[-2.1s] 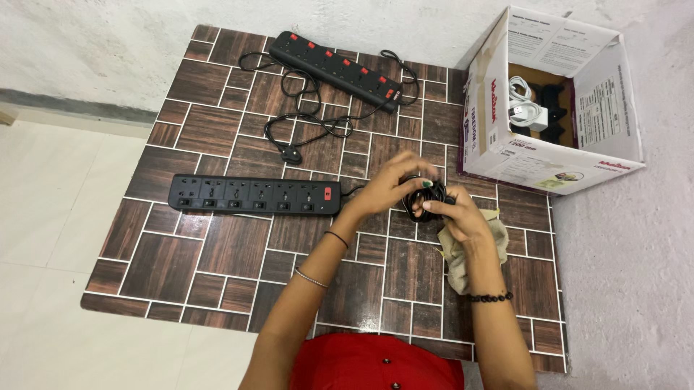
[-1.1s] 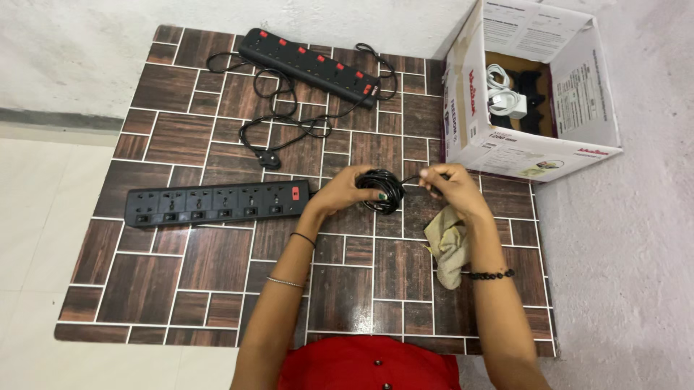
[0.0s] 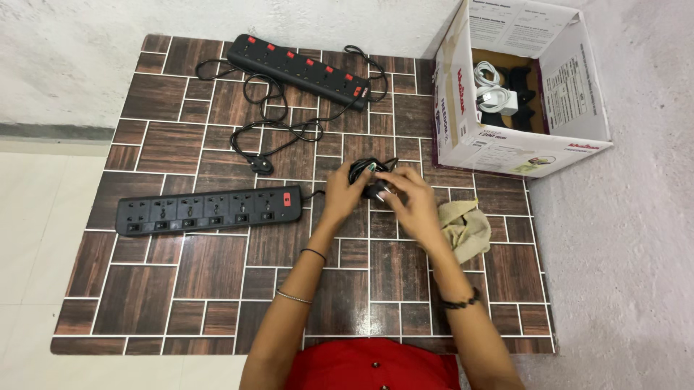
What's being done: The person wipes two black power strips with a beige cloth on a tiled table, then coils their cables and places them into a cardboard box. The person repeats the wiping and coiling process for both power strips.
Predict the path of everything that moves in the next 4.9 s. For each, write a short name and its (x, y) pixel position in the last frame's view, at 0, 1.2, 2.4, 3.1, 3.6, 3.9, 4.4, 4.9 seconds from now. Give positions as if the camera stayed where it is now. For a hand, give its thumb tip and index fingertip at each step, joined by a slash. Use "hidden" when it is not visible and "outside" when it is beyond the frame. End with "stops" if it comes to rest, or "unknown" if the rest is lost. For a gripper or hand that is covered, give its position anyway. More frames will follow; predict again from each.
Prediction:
left hand: (368, 171)/(361, 170) (375, 188)/(374, 174) (373, 189)/(367, 175) (374, 188)/(370, 178) (374, 187)/(373, 179) (378, 189)/(377, 174) (377, 188)/(370, 174) (381, 202)/(375, 165)
right hand: (380, 196)/(375, 174) (385, 174)/(388, 158) (378, 184)/(379, 155) (381, 184)/(386, 161) (388, 182)/(396, 163) (388, 180)/(397, 155) (385, 192)/(391, 163) (393, 186)/(396, 160)

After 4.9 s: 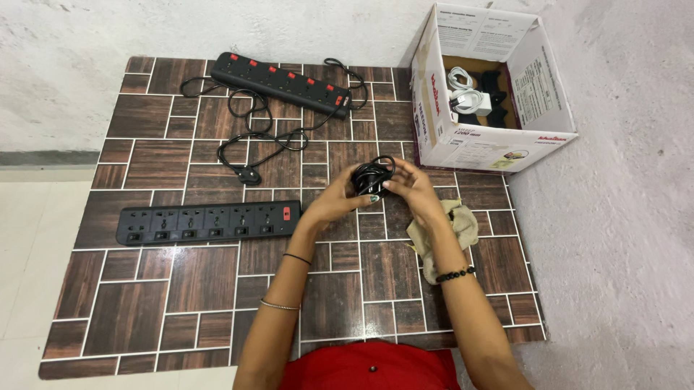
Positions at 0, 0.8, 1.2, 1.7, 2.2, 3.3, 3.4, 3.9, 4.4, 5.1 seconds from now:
black power strip with one red switch and cable: (209, 222) (209, 220) (217, 221) (232, 221) stops
left hand: (372, 202)/(364, 168) (286, 248)/(285, 190) (351, 204)/(343, 157) (367, 187)/(358, 167) (359, 186)/(357, 174) (353, 186)/(356, 178) (354, 187)/(357, 178) (363, 192)/(357, 182) (357, 192)/(353, 176) (356, 185)/(354, 169)
right hand: (382, 187)/(384, 162) (394, 192)/(397, 176) (385, 185)/(392, 171) (383, 201)/(380, 167) (370, 190)/(374, 179) (378, 181)/(379, 171) (375, 187)/(375, 175) (371, 186)/(376, 173) (368, 192)/(368, 165) (368, 186)/(378, 168)

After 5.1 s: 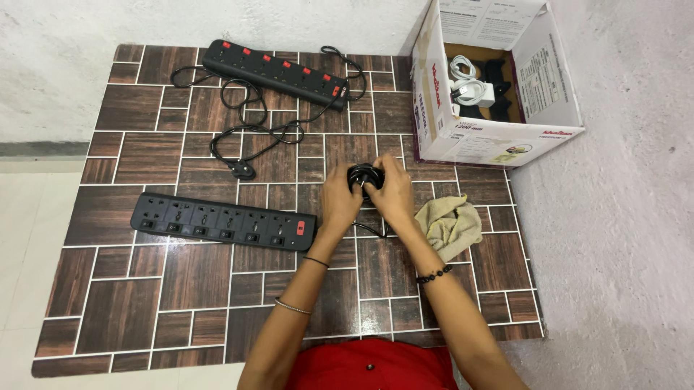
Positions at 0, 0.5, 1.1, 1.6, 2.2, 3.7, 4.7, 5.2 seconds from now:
black power strip with one red switch and cable: (223, 221) (225, 225) (227, 219) (227, 221) (225, 222) (283, 215) (247, 218) (244, 211)
left hand: (355, 183)/(353, 166) (361, 181)/(354, 166) (366, 190)/(368, 172) (368, 188)/(369, 170) (364, 181)/(362, 163) (312, 254)/(322, 204) (247, 207)/(223, 187) (239, 201)/(206, 207)
right hand: (367, 184)/(378, 166) (362, 191)/(364, 163) (379, 178)/(369, 174) (386, 169)/(379, 164) (387, 155)/(379, 146) (311, 124)/(300, 121) (287, 180)/(293, 155) (294, 209)/(275, 179)

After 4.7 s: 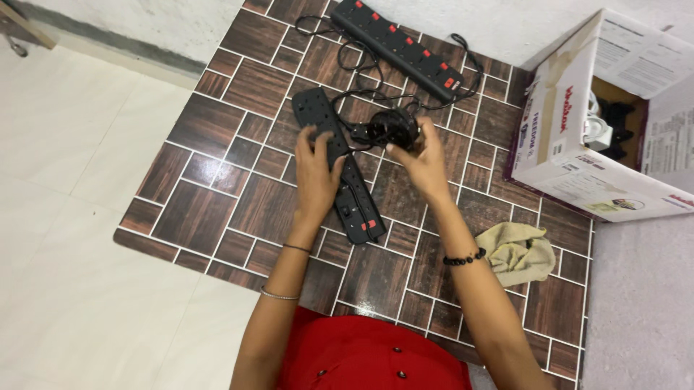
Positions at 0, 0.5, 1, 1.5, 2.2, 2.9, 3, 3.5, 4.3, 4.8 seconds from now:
black power strip with one red switch and cable: (338, 168) (335, 161) (335, 167) (337, 168) (619, 81) (667, 131) (662, 132) (655, 140) (650, 143) (678, 153)
left hand: (343, 158)/(331, 131) (332, 150)/(301, 144) (330, 162)/(305, 163) (313, 163)/(316, 174) (623, 107)/(586, 54) (683, 86)/(627, 126) (675, 90)/(623, 130) (675, 94)/(630, 131) (645, 118)/(612, 96) (653, 100)/(685, 63)
right hand: (387, 146)/(404, 124) (380, 176)/(378, 141) (357, 188)/(359, 154) (351, 216)/(361, 167) (613, 157)/(630, 122) outside outside outside/(688, 130) outside outside

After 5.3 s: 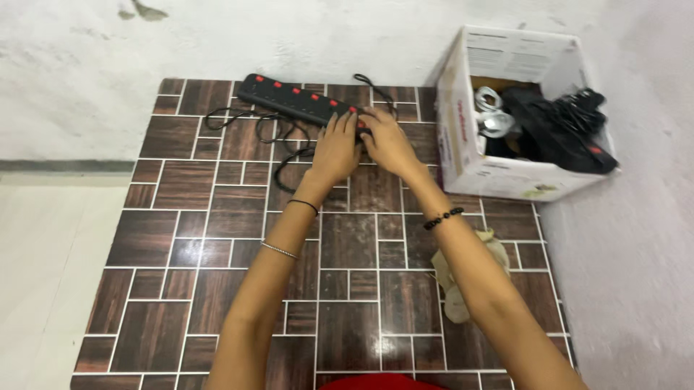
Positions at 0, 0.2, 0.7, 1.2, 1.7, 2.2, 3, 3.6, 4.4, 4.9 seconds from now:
black power strip with many red switches and cable: (304, 105) (301, 104) (319, 117) (343, 91) (357, 139) (348, 264) (350, 255) (347, 248) (361, 235) (359, 237)
beige cloth: (468, 273) (468, 273) (468, 273) (468, 273) (468, 273) (468, 273) (404, 212) (396, 206) (341, 216) (295, 230)
left hand: (358, 147)/(353, 113) (341, 167)/(331, 133) (306, 192)/(309, 172) (380, 222)/(375, 217) (260, 170)/(266, 166) (333, 210)/(330, 194) (391, 259)/(373, 220) (382, 260)/(370, 216) (311, 277)/(283, 228) (304, 274)/(277, 231)
right hand: (363, 136)/(361, 115) (341, 137)/(348, 102) (359, 155)/(370, 111) (379, 162)/(396, 123) (404, 208)/(404, 158) (409, 264)/(384, 223) (389, 204)/(394, 200) (387, 195)/(390, 187) (324, 223)/(325, 208) (274, 228)/(274, 216)

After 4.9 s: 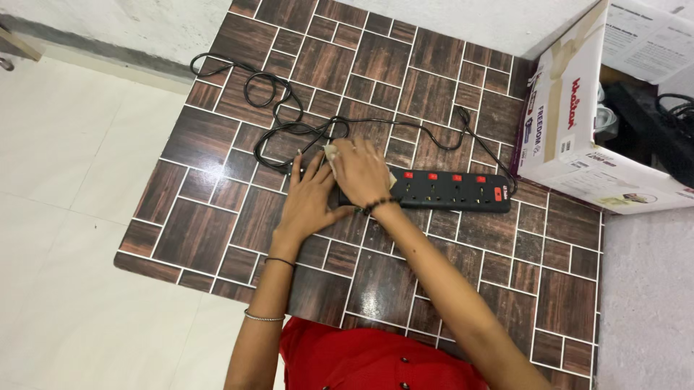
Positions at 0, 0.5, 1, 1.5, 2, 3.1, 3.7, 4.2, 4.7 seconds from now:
black power strip with many red switches and cable: (421, 190) (421, 189) (423, 187) (419, 180) (425, 186) (427, 171) (419, 168) (424, 168) (435, 181)
beige cloth: (356, 166) (361, 165) (369, 190) (384, 212) (412, 159) (494, 160) (487, 136) (498, 140) (445, 141)
left hand: (356, 210)/(340, 162) (354, 211)/(341, 165) (354, 208)/(344, 162) (357, 194)/(352, 149) (403, 209)/(387, 158) (409, 189)/(374, 171) (367, 160)/(356, 158) (359, 162)/(357, 165) (373, 203)/(364, 183)
right hand: (337, 158)/(339, 146) (341, 150)/(351, 141) (342, 183)/(351, 165) (363, 217)/(370, 193) (401, 146)/(411, 143) (495, 156)/(494, 151) (483, 142)/(498, 121) (495, 142)/(512, 121) (460, 124)/(453, 123)

